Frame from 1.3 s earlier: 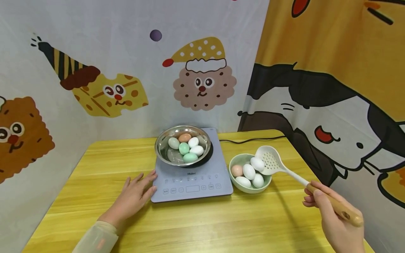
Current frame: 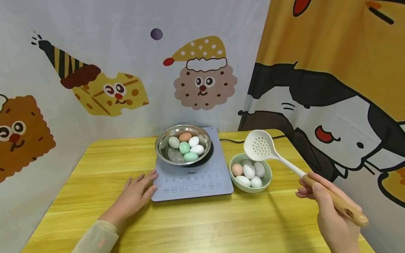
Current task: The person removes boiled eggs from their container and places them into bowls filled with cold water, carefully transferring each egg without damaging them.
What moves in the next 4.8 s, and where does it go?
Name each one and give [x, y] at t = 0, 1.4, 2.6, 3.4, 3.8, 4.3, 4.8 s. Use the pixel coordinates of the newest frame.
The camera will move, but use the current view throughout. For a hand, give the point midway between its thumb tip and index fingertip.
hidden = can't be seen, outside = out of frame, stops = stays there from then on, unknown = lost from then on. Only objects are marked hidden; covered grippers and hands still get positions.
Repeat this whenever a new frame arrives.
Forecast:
white slotted spoon with wooden handle: [296, 171] [206, 149] [222, 147] [281, 165] [302, 174] [304, 178] [292, 166]
mint green egg: [190, 157] [167, 154] [177, 144] [228, 148] [252, 153] [242, 160] [242, 160]
right hand: [313, 178] [220, 148] [242, 143] [302, 165] [322, 175] [322, 183] [308, 172]

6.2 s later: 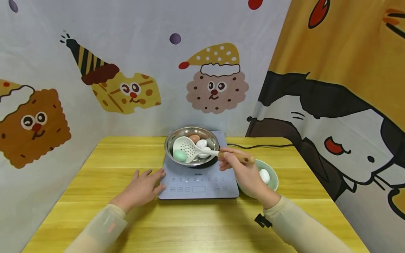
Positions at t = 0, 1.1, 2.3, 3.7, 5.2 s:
white slotted spoon with wooden handle: [211, 153] [295, 169] [307, 168] [215, 156] [324, 196]
mint green egg: [180, 155] [243, 155] [264, 166] stops
pale gray egg: [183, 143] [183, 143] [183, 143] [185, 157] [277, 169]
right hand: [223, 152] [314, 167] [324, 174] [225, 158] [347, 202]

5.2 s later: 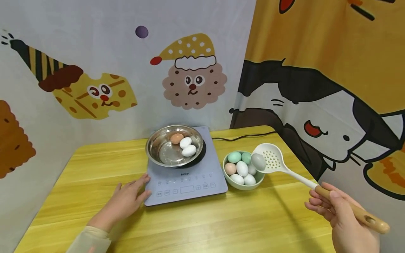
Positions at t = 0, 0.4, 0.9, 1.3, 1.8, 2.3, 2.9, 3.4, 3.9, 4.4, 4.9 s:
white slotted spoon with wooden handle: [306, 181] [303, 184] [285, 170] [214, 144] [203, 144] [196, 145] [201, 143] [245, 155] [259, 191] [260, 195] [250, 184]
pale gray egg: [258, 162] [246, 179] stops
white egg: [189, 150] [189, 150] [189, 150] [189, 150] [189, 150] [164, 158] [161, 144] [196, 146] [228, 165] [234, 165] [231, 171]
right hand: [327, 185] [323, 192] [301, 175] [227, 155] [212, 157] [208, 147] [221, 136] [265, 153] [284, 195] [285, 202] [277, 190]

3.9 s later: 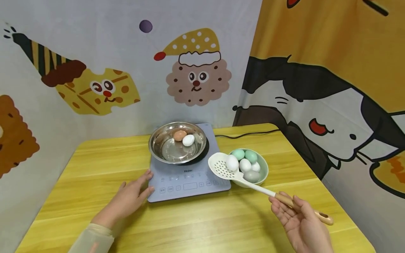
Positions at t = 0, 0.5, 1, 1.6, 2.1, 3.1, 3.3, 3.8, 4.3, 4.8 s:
white slotted spoon with wooden handle: [263, 190] [264, 194] [254, 183] [212, 132] [207, 140] [201, 145] [212, 141] [288, 160] [316, 177] [323, 177]
white egg: [188, 140] [188, 140] [188, 140] [188, 140] [181, 144] [164, 144] [172, 137] [240, 144] [262, 157] [259, 169]
right hand: [289, 194] [290, 201] [282, 189] [220, 143] [214, 151] [224, 139] [235, 136] [312, 158] [341, 182] [345, 182]

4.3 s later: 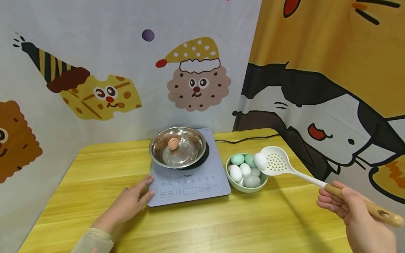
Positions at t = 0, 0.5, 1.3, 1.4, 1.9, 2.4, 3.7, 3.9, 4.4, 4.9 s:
white slotted spoon with wooden handle: [315, 181] [321, 181] [205, 134] [202, 136] [194, 146] [202, 151] [300, 173] [298, 174] [307, 167] [293, 157]
white egg: [261, 161] [259, 174] stops
brown egg: [173, 143] [173, 143] [173, 143] [173, 143] [160, 156] [163, 154] [251, 160] [243, 164] stops
right hand: [339, 186] [343, 185] [213, 137] [208, 137] [203, 147] [221, 144] [319, 176] [315, 177] [328, 167] [313, 159]

